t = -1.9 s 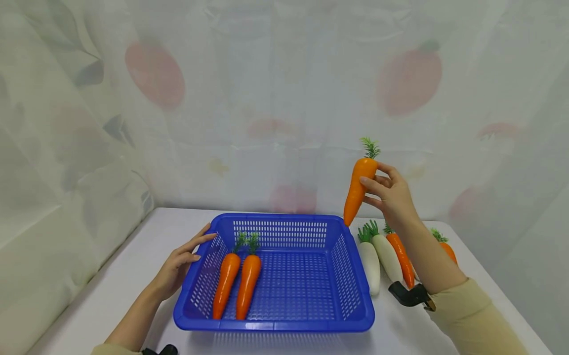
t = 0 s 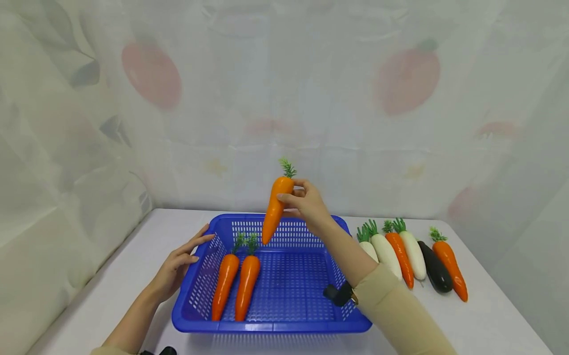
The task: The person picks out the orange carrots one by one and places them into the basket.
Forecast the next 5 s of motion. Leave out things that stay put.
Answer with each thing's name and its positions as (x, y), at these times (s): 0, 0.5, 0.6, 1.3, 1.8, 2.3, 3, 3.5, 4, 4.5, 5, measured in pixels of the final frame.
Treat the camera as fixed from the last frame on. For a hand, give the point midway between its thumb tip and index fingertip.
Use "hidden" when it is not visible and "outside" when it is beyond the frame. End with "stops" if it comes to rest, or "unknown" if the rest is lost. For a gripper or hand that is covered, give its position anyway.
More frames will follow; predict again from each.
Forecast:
light orange carrot: (276, 206) (269, 225) (267, 234) (268, 261) (269, 270) (270, 278) (270, 283) stops
right hand: (277, 189) (266, 208) (263, 216) (259, 244) (261, 254) (263, 263) (263, 269) (265, 269) (264, 269) (263, 265) (266, 255)

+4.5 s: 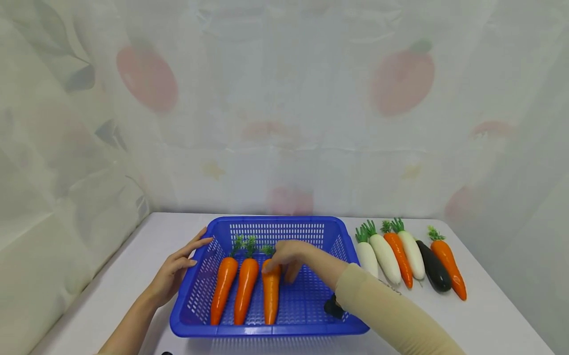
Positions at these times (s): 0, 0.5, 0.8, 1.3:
right hand: (262, 268) (264, 257) (265, 250) (268, 236)

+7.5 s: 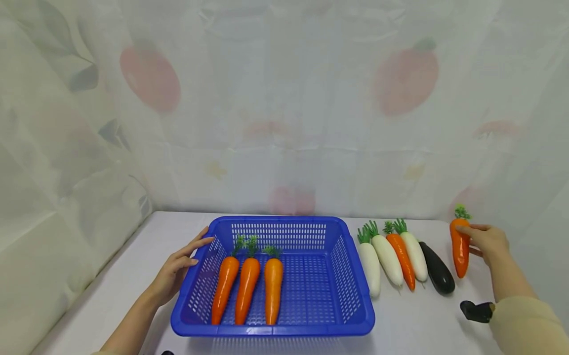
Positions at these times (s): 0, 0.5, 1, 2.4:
large orange carrot: (461, 246) (449, 232) (424, 217) (358, 189)
right hand: (465, 228) (455, 216) (428, 199) (359, 167)

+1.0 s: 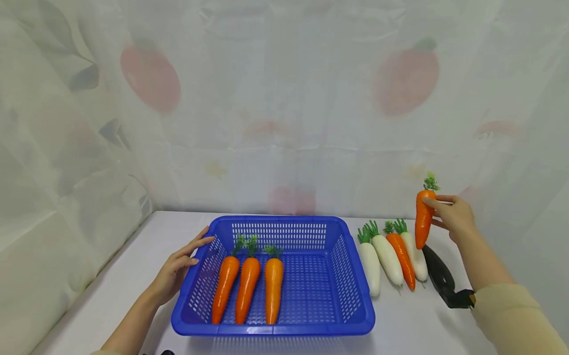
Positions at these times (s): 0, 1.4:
large orange carrot: (424, 217) (358, 189)
right hand: (428, 199) (359, 167)

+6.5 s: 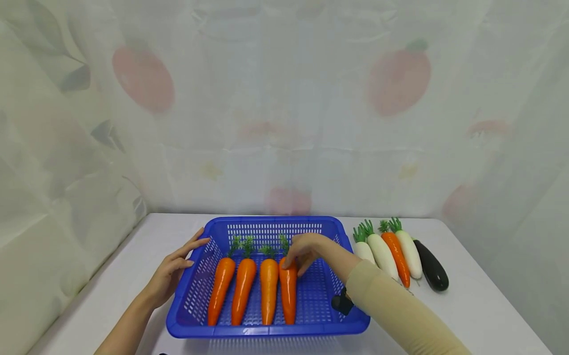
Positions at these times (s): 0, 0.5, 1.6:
right hand: (280, 259) (283, 255) (281, 232)

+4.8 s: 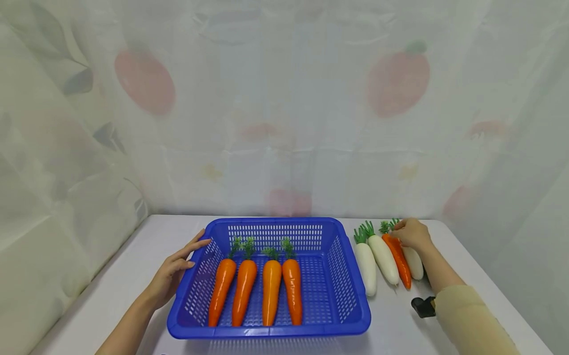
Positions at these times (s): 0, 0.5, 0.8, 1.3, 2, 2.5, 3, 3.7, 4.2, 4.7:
slender dark orange carrot: (399, 258) (399, 258) (398, 259) (397, 258) (397, 254) (397, 247) (395, 237) (393, 221) (379, 209) (361, 202)
right hand: (389, 234) (388, 237) (385, 237) (384, 238) (385, 235) (386, 227) (387, 216) (388, 198) (376, 188) (359, 178)

